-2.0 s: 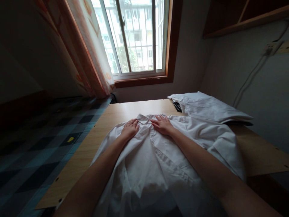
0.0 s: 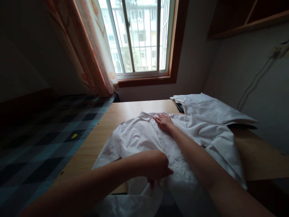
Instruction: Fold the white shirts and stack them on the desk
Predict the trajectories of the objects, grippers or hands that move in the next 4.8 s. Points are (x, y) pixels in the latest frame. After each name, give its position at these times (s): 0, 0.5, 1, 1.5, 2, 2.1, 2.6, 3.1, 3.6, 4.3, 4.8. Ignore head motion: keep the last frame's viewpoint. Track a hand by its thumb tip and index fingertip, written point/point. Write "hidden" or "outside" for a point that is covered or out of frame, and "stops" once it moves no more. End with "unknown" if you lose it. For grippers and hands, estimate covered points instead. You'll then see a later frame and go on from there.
white button-up shirt: (171, 156) (165, 154) (163, 155) (162, 156) (163, 155) (163, 155) (163, 153) stops
left hand: (174, 172)/(162, 179) (152, 126)/(149, 122) (144, 139)/(143, 129) (147, 139)/(146, 130) (157, 130)/(157, 123) (158, 131)/(157, 123) (159, 131)/(157, 123) (159, 130)/(157, 123) (158, 129)/(157, 122) stops
right hand: (155, 119)/(153, 117) (154, 122)/(153, 118) (154, 123)/(153, 118) (153, 124)/(153, 118) (160, 120)/(157, 113) (166, 118)/(162, 113) (171, 118)/(168, 118) (166, 118)/(168, 116) (163, 119)/(167, 114) (163, 119)/(167, 114) (166, 118)/(166, 115)

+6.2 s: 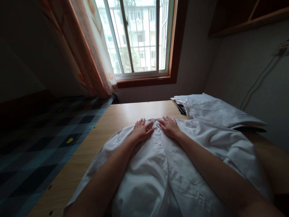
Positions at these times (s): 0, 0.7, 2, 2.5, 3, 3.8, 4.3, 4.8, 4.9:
right hand: (160, 124)/(158, 121) (158, 127)/(155, 122) (165, 117)/(164, 116) (158, 124)/(158, 125) (159, 124)/(158, 128) (158, 125)/(157, 126) stops

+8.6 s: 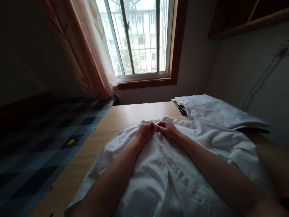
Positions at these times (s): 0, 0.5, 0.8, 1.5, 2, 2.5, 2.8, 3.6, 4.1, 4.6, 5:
left hand: (153, 127)/(154, 129) (153, 128)/(155, 127) (154, 127)/(155, 128) (154, 126)/(154, 129) (154, 126)/(153, 128) (152, 126)/(153, 125) (153, 126)/(154, 127) (155, 125)/(154, 127) (155, 125)/(153, 127) (152, 123)/(154, 121) (154, 130)/(153, 125)
right hand: (157, 127)/(155, 128) (157, 128)/(155, 128) (157, 128)/(154, 128) (156, 127)/(155, 128) (158, 129)/(155, 129) (158, 129)/(155, 129) (159, 129)/(156, 128) (161, 129)/(155, 129) (161, 129)/(155, 129) (165, 122)/(162, 122) (168, 122)/(165, 119)

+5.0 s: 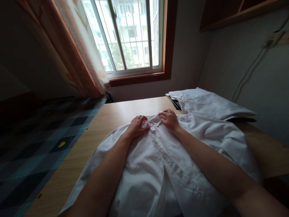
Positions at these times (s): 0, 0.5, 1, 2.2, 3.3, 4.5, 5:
white button-up shirt: (163, 159) (164, 159) (163, 159) (163, 158) (159, 148) (158, 145) (158, 144)
left hand: (149, 126)/(147, 121) (144, 119)/(144, 125) (144, 122)/(141, 117) (144, 130)/(142, 124) unknown

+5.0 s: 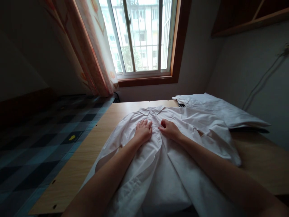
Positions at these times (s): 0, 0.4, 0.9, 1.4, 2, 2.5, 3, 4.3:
left hand: (151, 127)/(151, 122) (153, 126)/(155, 123) (152, 127)/(156, 125) (155, 125)/(155, 125) (154, 122)/(154, 123) (155, 121)/(153, 124) (154, 121)/(153, 124) (157, 126)/(154, 126)
right hand: (159, 127)/(160, 127) (161, 129)/(158, 129) (160, 127)/(158, 125) (159, 124)/(157, 124) (159, 123)/(155, 122) stops

